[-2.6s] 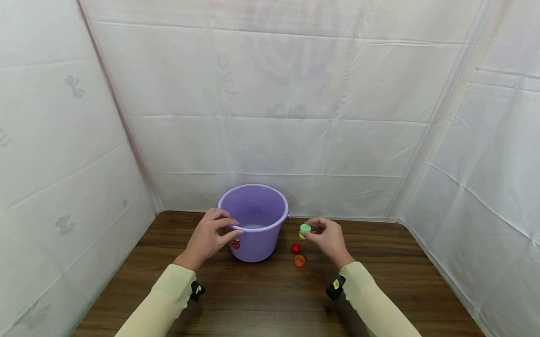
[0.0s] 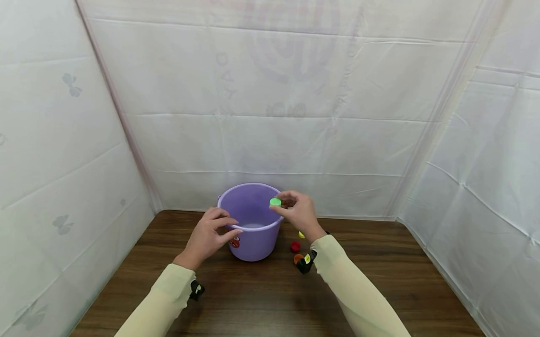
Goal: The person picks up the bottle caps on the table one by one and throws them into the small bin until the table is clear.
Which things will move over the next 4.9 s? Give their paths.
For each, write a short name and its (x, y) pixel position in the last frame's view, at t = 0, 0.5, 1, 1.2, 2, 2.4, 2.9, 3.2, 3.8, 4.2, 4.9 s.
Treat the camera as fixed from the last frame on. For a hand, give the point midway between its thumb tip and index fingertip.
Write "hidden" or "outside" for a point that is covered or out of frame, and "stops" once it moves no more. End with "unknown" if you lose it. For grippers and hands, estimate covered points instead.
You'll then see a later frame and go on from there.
light green bottle cap: (275, 202) (274, 202) (269, 223) hidden hidden hidden hidden hidden hidden hidden hidden
right hand: (266, 204) (265, 203) (263, 201) (264, 200) (270, 205) (280, 212) (286, 223) (285, 232) (288, 248) (290, 255) (290, 260)

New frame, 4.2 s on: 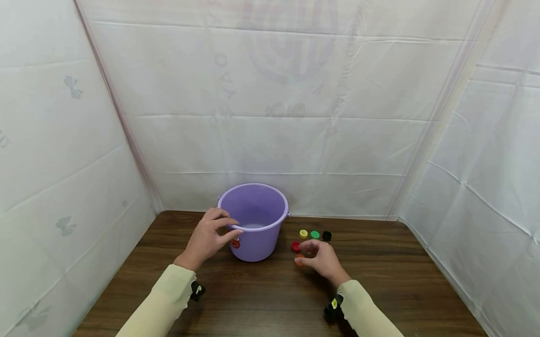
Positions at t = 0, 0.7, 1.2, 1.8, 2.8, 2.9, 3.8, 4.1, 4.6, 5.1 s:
orange bottle cap: (299, 261) (299, 259) (298, 259) (299, 259) (300, 257) (301, 256) (305, 245) (306, 239) (306, 230) (304, 223)
right hand: (291, 255) (291, 260) (291, 261) (291, 262) (292, 258) (293, 258) (298, 246) (299, 241) (298, 233) (296, 225)

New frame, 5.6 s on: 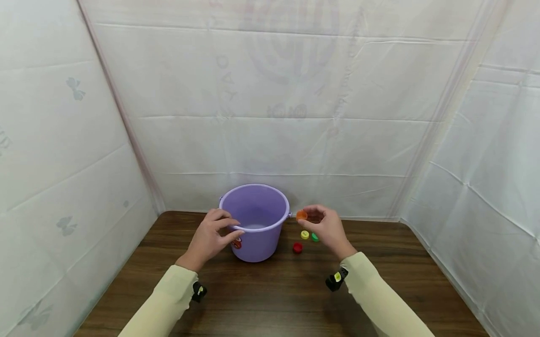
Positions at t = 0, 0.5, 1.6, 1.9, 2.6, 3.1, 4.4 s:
orange bottle cap: (302, 215) (297, 209) (281, 202) (278, 202) (273, 203) (268, 214) hidden
right hand: (293, 218) (288, 211) (273, 203) (269, 203) (264, 205) (262, 203) (287, 210)

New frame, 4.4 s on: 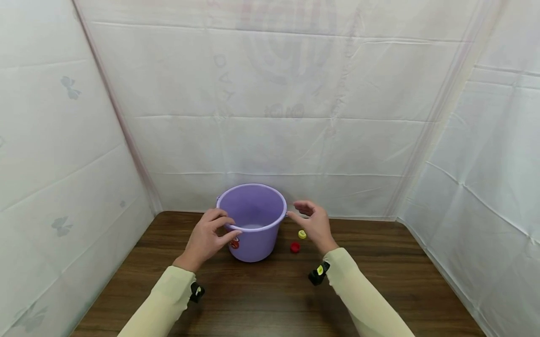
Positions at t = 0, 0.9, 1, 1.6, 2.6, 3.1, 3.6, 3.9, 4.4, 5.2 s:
right hand: (284, 210) (305, 221) (307, 222) (314, 229) (320, 235) (320, 236) (320, 235) (320, 236) (320, 240) (314, 234)

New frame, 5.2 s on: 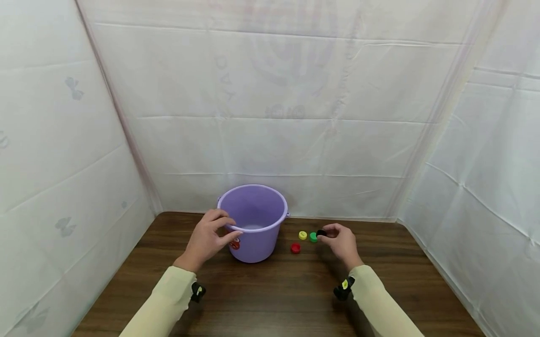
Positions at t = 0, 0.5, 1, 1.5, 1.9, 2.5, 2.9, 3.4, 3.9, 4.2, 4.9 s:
black bottle cap: (321, 233) (312, 230) (304, 227) (303, 222) (300, 219) (289, 213) (283, 207) (274, 201) (270, 199) stops
right hand: (315, 234) (305, 231) (296, 228) (295, 224) (292, 221) (281, 215) (276, 210) (267, 204) (263, 200) stops

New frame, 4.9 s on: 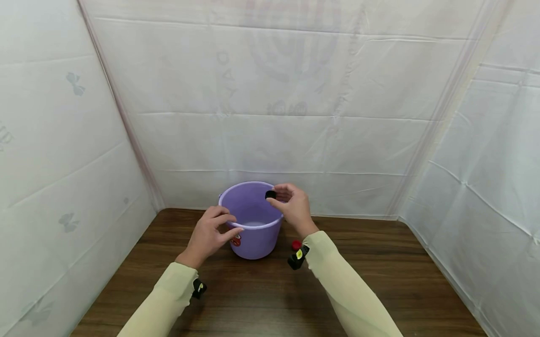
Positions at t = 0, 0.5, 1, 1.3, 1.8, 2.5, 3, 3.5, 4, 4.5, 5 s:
right hand: (263, 194) (266, 192) (275, 195) (281, 197) (292, 205) (302, 220) (304, 226) (307, 229) stops

